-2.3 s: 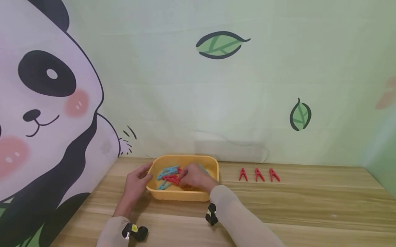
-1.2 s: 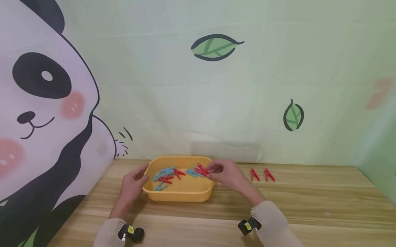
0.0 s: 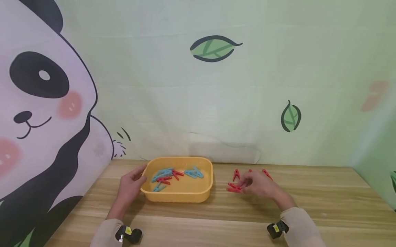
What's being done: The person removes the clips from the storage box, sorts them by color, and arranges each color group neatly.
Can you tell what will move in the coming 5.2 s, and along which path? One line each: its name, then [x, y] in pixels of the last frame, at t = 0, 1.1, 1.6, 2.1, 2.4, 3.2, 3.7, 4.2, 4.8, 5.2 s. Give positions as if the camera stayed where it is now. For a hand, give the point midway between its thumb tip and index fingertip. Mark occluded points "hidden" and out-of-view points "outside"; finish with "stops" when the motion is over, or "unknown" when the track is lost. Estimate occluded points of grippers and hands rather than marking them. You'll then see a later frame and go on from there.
red clothespin: [234, 188] [238, 192] [241, 196] [239, 190] stops
right hand: [234, 185] [235, 184] [234, 182] [234, 185] [235, 183] [228, 173] [200, 165] [183, 166] [178, 169] [177, 170]

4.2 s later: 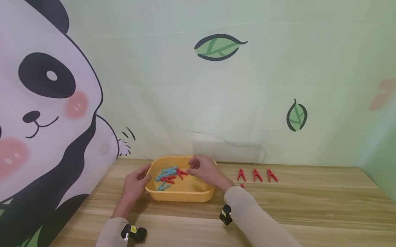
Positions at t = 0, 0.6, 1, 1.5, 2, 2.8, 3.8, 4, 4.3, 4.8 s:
red clothespin: [181, 174] [181, 174] [181, 172] [181, 173] [180, 173] [187, 168] [236, 178] [244, 179] [253, 182] [262, 187]
right hand: [187, 165] [182, 168] [181, 169] [181, 171] [182, 171] [188, 167] [234, 176] [242, 179] [250, 181] [258, 185]

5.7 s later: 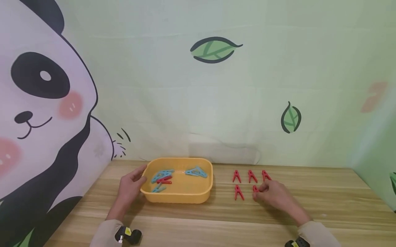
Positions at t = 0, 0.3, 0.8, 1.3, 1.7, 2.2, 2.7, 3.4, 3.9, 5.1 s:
right hand: [249, 189] [249, 189] [236, 178] [201, 170] [183, 172] [173, 175] [170, 177] stops

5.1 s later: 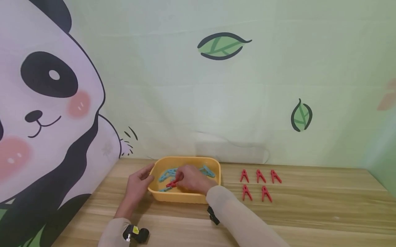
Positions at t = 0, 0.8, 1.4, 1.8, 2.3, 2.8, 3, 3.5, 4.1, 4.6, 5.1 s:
red clothespin: [173, 184] [174, 184] [189, 177] [212, 172] [241, 172] [263, 177] [269, 180] [278, 189] [281, 191] [280, 192] [283, 195]
right hand: [177, 178] [177, 180] [191, 175] [212, 171] [238, 171] [256, 176] [264, 179] [274, 186] [275, 189] [273, 190] [274, 180]

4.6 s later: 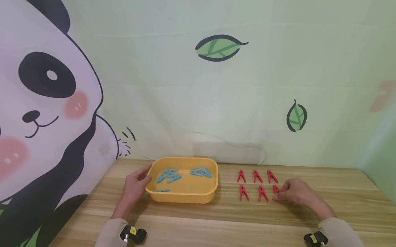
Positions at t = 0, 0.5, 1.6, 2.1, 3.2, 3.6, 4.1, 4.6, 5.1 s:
blue clothespin: [163, 190] [163, 190] [163, 190] [163, 190] [163, 190] [161, 191] [163, 191] [168, 180] [186, 177]
right hand: [269, 189] [270, 180] [197, 172] [182, 178] [168, 185] [167, 186] [170, 183] [175, 174] [192, 171]

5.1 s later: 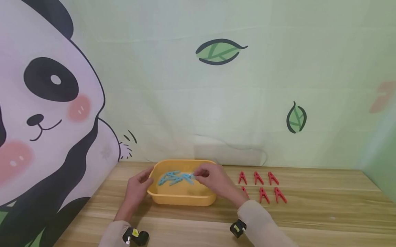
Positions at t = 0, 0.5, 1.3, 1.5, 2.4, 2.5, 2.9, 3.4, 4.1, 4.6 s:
blue clothespin: [187, 178] [212, 179] [241, 202] [246, 209] [249, 212] [249, 212] [249, 211] [248, 211] [250, 215] [250, 215]
right hand: [193, 173] [216, 175] [242, 197] [246, 201] [242, 209] [242, 209] [241, 209] [240, 204] [207, 180] [186, 174]

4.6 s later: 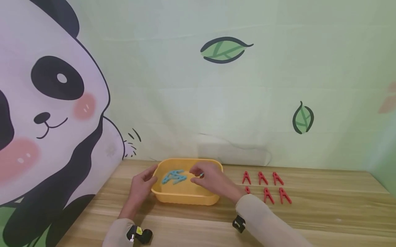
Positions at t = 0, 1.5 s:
right hand: [190, 173] [181, 177]

